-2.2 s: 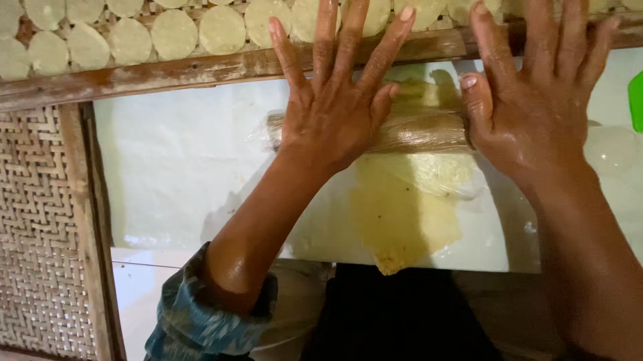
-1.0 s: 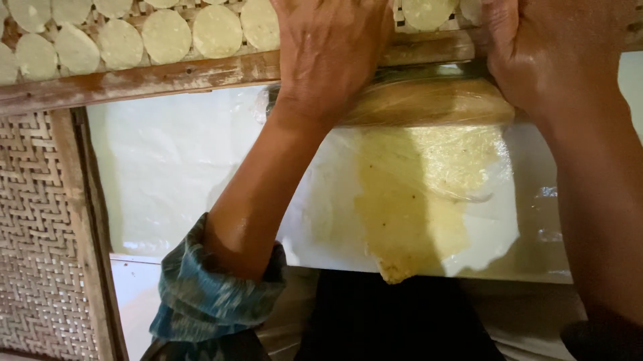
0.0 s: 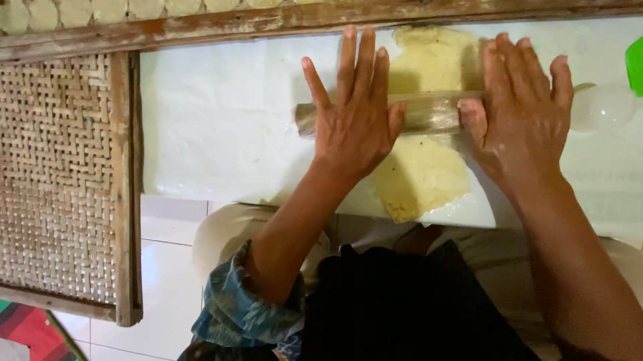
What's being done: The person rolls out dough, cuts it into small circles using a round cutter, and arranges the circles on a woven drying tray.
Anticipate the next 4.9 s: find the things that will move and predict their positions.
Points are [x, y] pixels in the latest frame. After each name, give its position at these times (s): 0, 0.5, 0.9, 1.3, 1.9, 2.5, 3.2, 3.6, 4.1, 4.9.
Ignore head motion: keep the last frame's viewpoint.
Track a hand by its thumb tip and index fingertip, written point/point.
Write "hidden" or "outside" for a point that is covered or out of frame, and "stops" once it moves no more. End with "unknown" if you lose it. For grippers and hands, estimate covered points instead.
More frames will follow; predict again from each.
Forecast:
plastic-wrapped wooden rolling pin: [422, 113] [426, 132] [428, 148] [427, 157] [425, 154] [428, 172] [416, 174] [421, 134] [421, 138] [429, 122]
left hand: [406, 101]/[379, 48] [413, 77]/[386, 17] [396, 119]/[378, 57] [389, 139]/[371, 84] [389, 146]/[367, 97] [375, 181]/[366, 137] [398, 166]/[381, 104] [394, 78]/[390, 21] [399, 115]/[378, 54] [402, 137]/[381, 73]
right hand: [464, 98]/[491, 43] [473, 112]/[484, 49] [486, 115]/[478, 68] [488, 132]/[496, 87] [487, 147]/[503, 99] [474, 194]/[472, 151] [466, 164]/[476, 129] [486, 80]/[481, 49] [462, 115]/[471, 80] [456, 136]/[476, 84]

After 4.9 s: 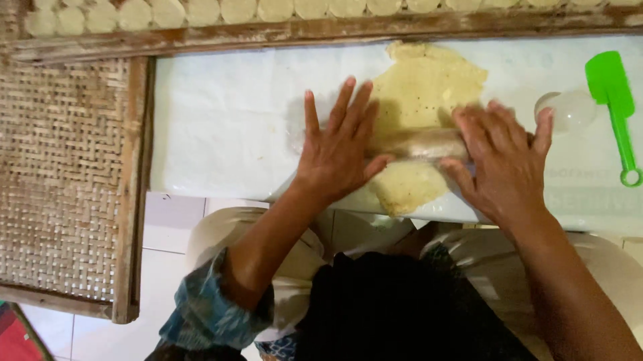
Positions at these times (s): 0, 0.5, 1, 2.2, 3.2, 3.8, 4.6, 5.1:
plastic-wrapped wooden rolling pin: [417, 144] [414, 107] [414, 112] [416, 72] [428, 70] [448, 79] outside outside
left hand: [393, 159]/[372, 100] [389, 54]/[384, 6] [400, 85]/[368, 25] [401, 54]/outside [392, 91]/[367, 48] [375, 109]/[391, 28] [315, 48]/[342, 23] [321, 49]/[341, 14]
right hand: [442, 158]/[459, 111] [467, 55]/[468, 20] [451, 92]/[464, 41] [473, 30]/outside [462, 80]/[483, 20] [517, 122]/[517, 62] outside [614, 98]/[610, 41]

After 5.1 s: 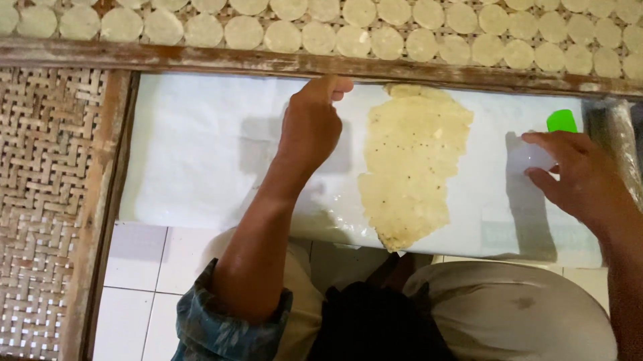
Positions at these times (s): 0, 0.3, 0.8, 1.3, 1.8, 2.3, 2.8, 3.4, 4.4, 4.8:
translucent round cutter cup: [530, 160] [429, 130] [383, 120] [384, 119] [387, 121] [385, 119] [387, 116] [386, 115] [436, 120] [431, 120]
left hand: [325, 112]/[347, 87] [324, 105]/[350, 84] [340, 105]/[354, 86] [350, 112]/[361, 93] [352, 114]/[363, 95] [353, 113]/[362, 95] [353, 118]/[366, 98] [355, 118]/[367, 99] [360, 116]/[368, 99] [359, 120]/[369, 101]
right hand: [537, 177]/[531, 137] [439, 155]/[425, 111] [402, 146]/[378, 104] [397, 135]/[385, 92] [395, 137]/[388, 93] [414, 135]/[377, 119] [379, 134]/[383, 96] [398, 138]/[375, 103] [445, 141]/[434, 100] [443, 143]/[421, 104]

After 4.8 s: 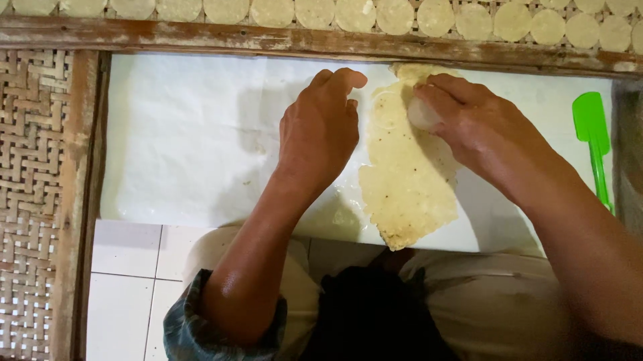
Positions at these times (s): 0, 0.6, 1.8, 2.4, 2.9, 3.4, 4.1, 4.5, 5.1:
translucent round cutter cup: [426, 111] [420, 110] [418, 108] [420, 108] [452, 83] [481, 112] [460, 111] stops
left hand: [345, 109]/[356, 86] [343, 111]/[355, 88] [348, 115]/[359, 93] [350, 118]/[365, 95] [350, 119]/[366, 94] [352, 118]/[369, 90] [352, 119]/[366, 95] stops
right hand: [438, 135]/[416, 91] [441, 133]/[427, 104] [421, 126]/[431, 80] [445, 131]/[405, 99] [455, 97]/[454, 75] [486, 137]/[483, 83] [471, 130]/[462, 84] [479, 126]/[466, 103] [460, 127]/[479, 88]

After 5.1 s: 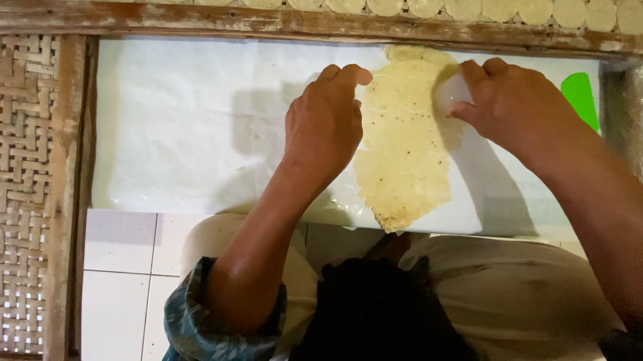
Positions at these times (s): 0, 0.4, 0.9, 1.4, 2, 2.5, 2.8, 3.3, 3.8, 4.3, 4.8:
translucent round cutter cup: [454, 95] [455, 99] [457, 99] [466, 100] [386, 137] [381, 138] [382, 138] [385, 138] [385, 139] [391, 135] [385, 137]
left hand: [350, 105]/[363, 82] [351, 107]/[364, 83] [352, 108]/[367, 85] [348, 108]/[367, 84] [346, 113]/[364, 82] [347, 116]/[363, 85] [353, 118]/[365, 85] [344, 117]/[362, 90] [350, 119]/[365, 86] [388, 123]/[378, 129] [405, 145]/[390, 144]
right hand: [455, 110]/[473, 71] [474, 119]/[451, 72] [470, 116]/[452, 74] [468, 115]/[469, 72] [398, 164]/[379, 114] [389, 154]/[385, 108] [396, 157]/[377, 113] [380, 160]/[390, 102] [401, 158]/[377, 121] [402, 141]/[398, 86] [402, 135]/[394, 84]

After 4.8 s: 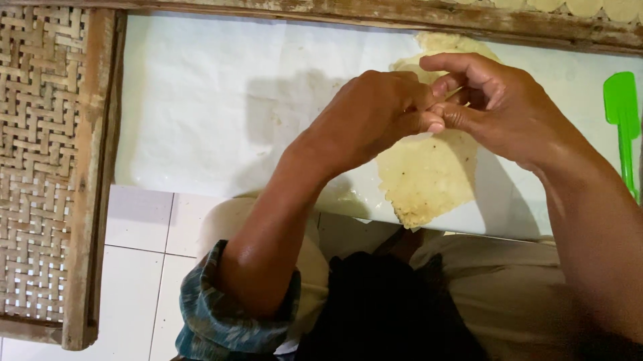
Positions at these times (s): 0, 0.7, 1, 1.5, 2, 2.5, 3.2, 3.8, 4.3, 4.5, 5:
translucent round cutter cup: [412, 121] [403, 124] [463, 95] [486, 124] [458, 127] [447, 122] [448, 125] [454, 124] [448, 123] [449, 121] [529, 80]
left hand: [435, 129]/[418, 127] [382, 93]/[353, 91] [333, 91]/[346, 94] [348, 105]/[362, 73] [338, 94]/[361, 75] [342, 97]/[363, 75] [340, 102]/[361, 92] [344, 106]/[370, 88] [344, 109]/[370, 88] [348, 106]/[371, 88] [346, 105]/[378, 83]
right hand: [430, 119]/[426, 65] [415, 154]/[390, 117] [468, 126]/[460, 67] [493, 147]/[484, 99] [461, 149]/[451, 106] [459, 144]/[450, 122] [443, 148]/[454, 93] [494, 145]/[437, 118] [447, 142]/[447, 93] [439, 140]/[452, 88] [540, 85]/[533, 56]

